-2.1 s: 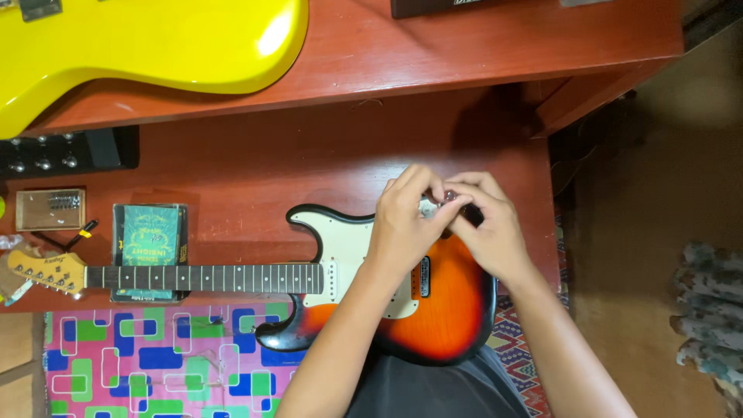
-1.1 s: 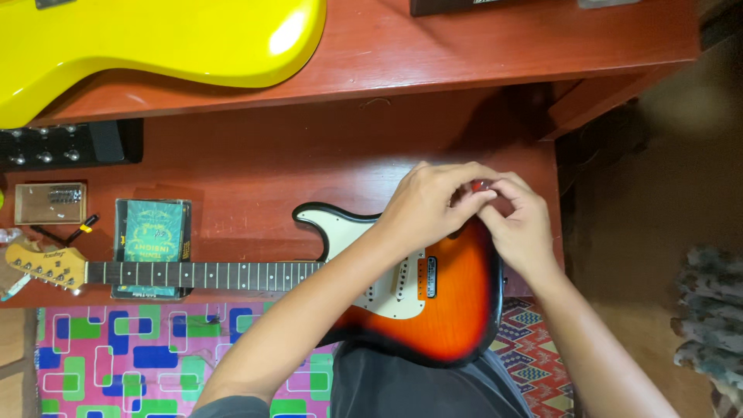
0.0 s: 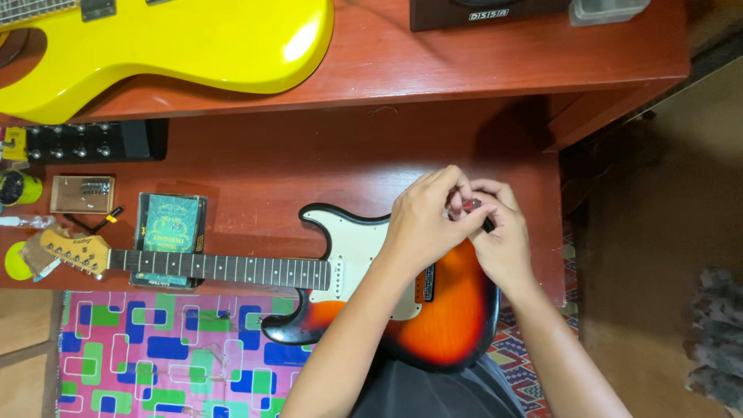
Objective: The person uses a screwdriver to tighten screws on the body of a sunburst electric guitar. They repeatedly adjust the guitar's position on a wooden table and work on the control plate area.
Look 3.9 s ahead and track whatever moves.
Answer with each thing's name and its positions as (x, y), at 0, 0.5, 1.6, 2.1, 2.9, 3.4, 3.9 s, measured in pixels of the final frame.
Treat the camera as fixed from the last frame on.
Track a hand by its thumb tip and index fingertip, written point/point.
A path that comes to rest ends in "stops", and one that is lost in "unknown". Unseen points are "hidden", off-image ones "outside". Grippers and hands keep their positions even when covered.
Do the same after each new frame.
red-handled screwdriver: (469, 206) (474, 197) (463, 210) (470, 202) (128, 228) (204, 222) (159, 230)
left hand: (482, 210)/(469, 198) (490, 204)/(491, 185) (443, 220)/(443, 212) (445, 215)/(440, 213) (167, 245)/(163, 242) (135, 238)/(153, 219) (102, 230)/(135, 212)
right hand: (457, 211)/(457, 200) (462, 208)/(459, 190) (471, 211)/(470, 195) (472, 198)/(476, 179) (198, 219)/(185, 201) (233, 221)/(230, 209) (180, 243)/(182, 226)

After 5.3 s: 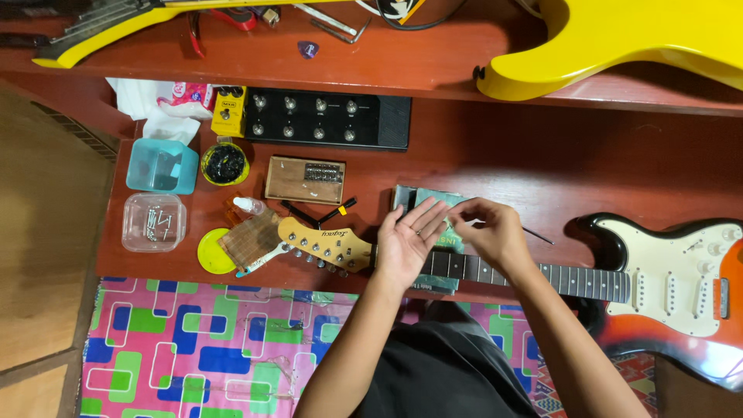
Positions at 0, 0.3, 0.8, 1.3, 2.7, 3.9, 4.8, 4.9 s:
left hand: (400, 206)/(431, 199) (406, 204)/(432, 197) (388, 208)/(411, 205) (381, 204)/(410, 199) (373, 201)/(416, 192) (113, 220)/(127, 239) (167, 225)/(174, 208) (155, 227)/(156, 225)
right hand: (450, 221)/(451, 212) (433, 235)/(425, 231) (454, 248)/(453, 223) (450, 237)/(446, 229) (454, 237)/(454, 218) (137, 293)/(133, 277) (215, 309)/(213, 285) (237, 300)/(245, 281)

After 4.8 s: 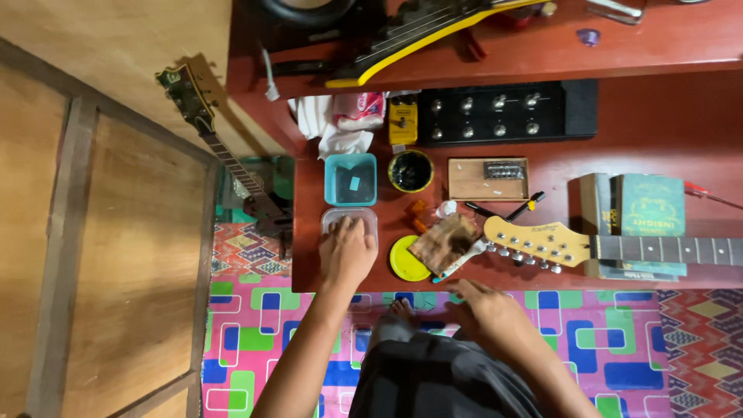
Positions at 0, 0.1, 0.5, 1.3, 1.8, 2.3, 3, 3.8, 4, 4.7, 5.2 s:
red-handled screwdriver: (711, 195) (711, 195) (711, 195) outside outside outside outside outside outside outside outside
left hand: (366, 236)/(360, 220) (367, 238)/(367, 236) (537, 280)/(550, 281) outside outside outside outside outside outside outside outside
right hand: (455, 313)/(445, 289) (483, 303)/(481, 282) (718, 220)/(726, 180) outside outside outside outside outside outside outside outside

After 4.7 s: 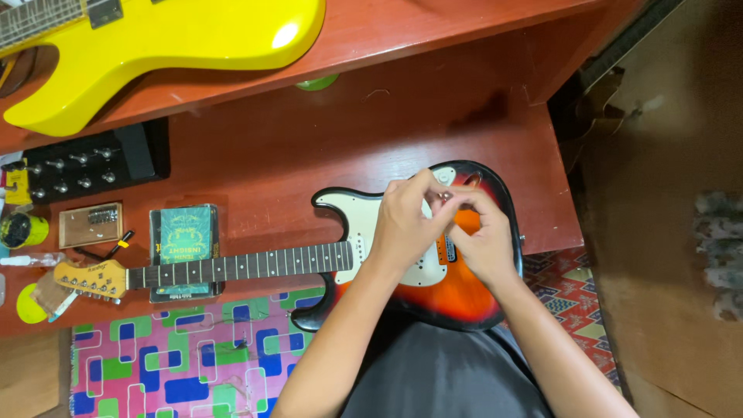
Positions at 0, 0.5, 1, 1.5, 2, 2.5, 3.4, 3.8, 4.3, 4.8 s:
left hand: (457, 198)/(449, 192) (461, 208)/(458, 193) (463, 212)/(465, 192) (462, 213)/(468, 197) (456, 206)/(459, 198) (470, 207)/(466, 195) (468, 210)/(467, 197) (467, 204)/(455, 201) (434, 229)/(436, 223) (436, 227)/(435, 223)
right hand: (437, 216)/(443, 194) (444, 216)/(441, 199) (455, 214)/(455, 186) (461, 219)/(456, 197) (443, 219)/(444, 197) (451, 217)/(446, 198) (447, 220)/(442, 201) (440, 215)/(441, 201) (456, 200)/(452, 189) (459, 191)/(454, 173)

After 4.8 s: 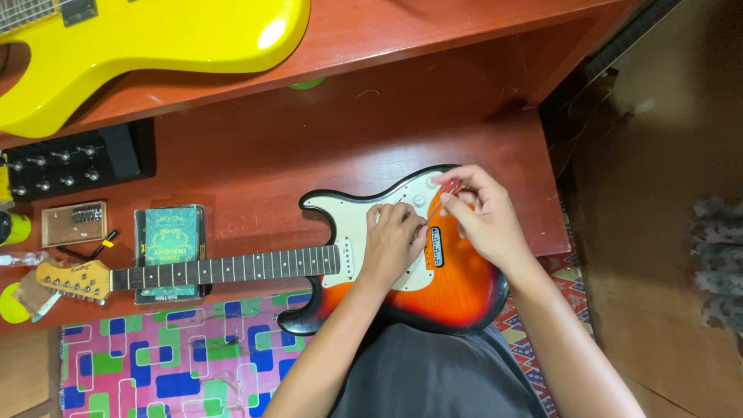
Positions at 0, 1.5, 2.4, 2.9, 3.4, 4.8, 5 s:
red-handled screwdriver: (440, 201) (343, 239) (317, 230) (324, 234) (320, 228) (304, 225) (302, 227)
left hand: (423, 230)/(422, 226) (296, 253)/(292, 255) (321, 236)/(315, 205) (330, 233)/(331, 223) (313, 235)/(314, 221) (315, 227)/(297, 226) (313, 229)/(295, 227)
right hand: (443, 197)/(439, 178) (346, 234)/(347, 235) (324, 235)/(325, 212) (330, 239)/(331, 209) (333, 234)/(332, 213) (354, 260)/(364, 222) (363, 269)/(379, 234)

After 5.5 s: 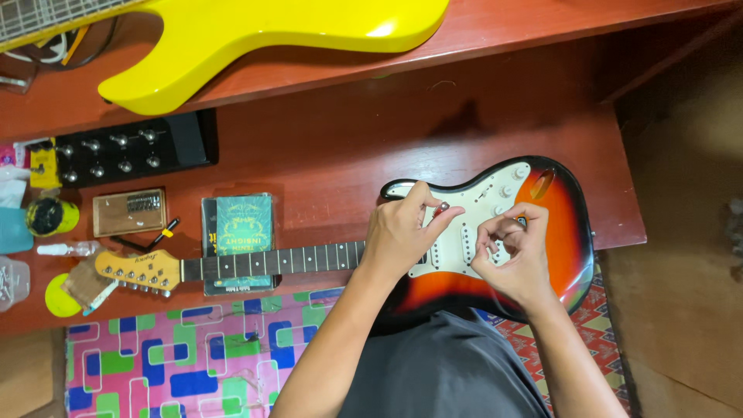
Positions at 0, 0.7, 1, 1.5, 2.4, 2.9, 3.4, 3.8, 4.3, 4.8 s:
red-handled screwdriver: (442, 208) (446, 211) (454, 215) (452, 209) (440, 212) (442, 198) (178, 270) outside outside outside
left hand: (454, 209)/(433, 207) (461, 212)/(437, 216) (472, 213)/(448, 221) (424, 228)/(426, 218) (425, 234)/(423, 228) (378, 228)/(379, 234) (173, 290)/(172, 308) (13, 323)/(1, 346) outside (18, 276)/(21, 277)
right hand: (480, 249)/(510, 215) (495, 251)/(509, 216) (462, 244)/(459, 210) (450, 210)/(447, 199) (440, 207)/(436, 195) (470, 168)/(456, 161) (185, 250)/(181, 241) outside outside outside

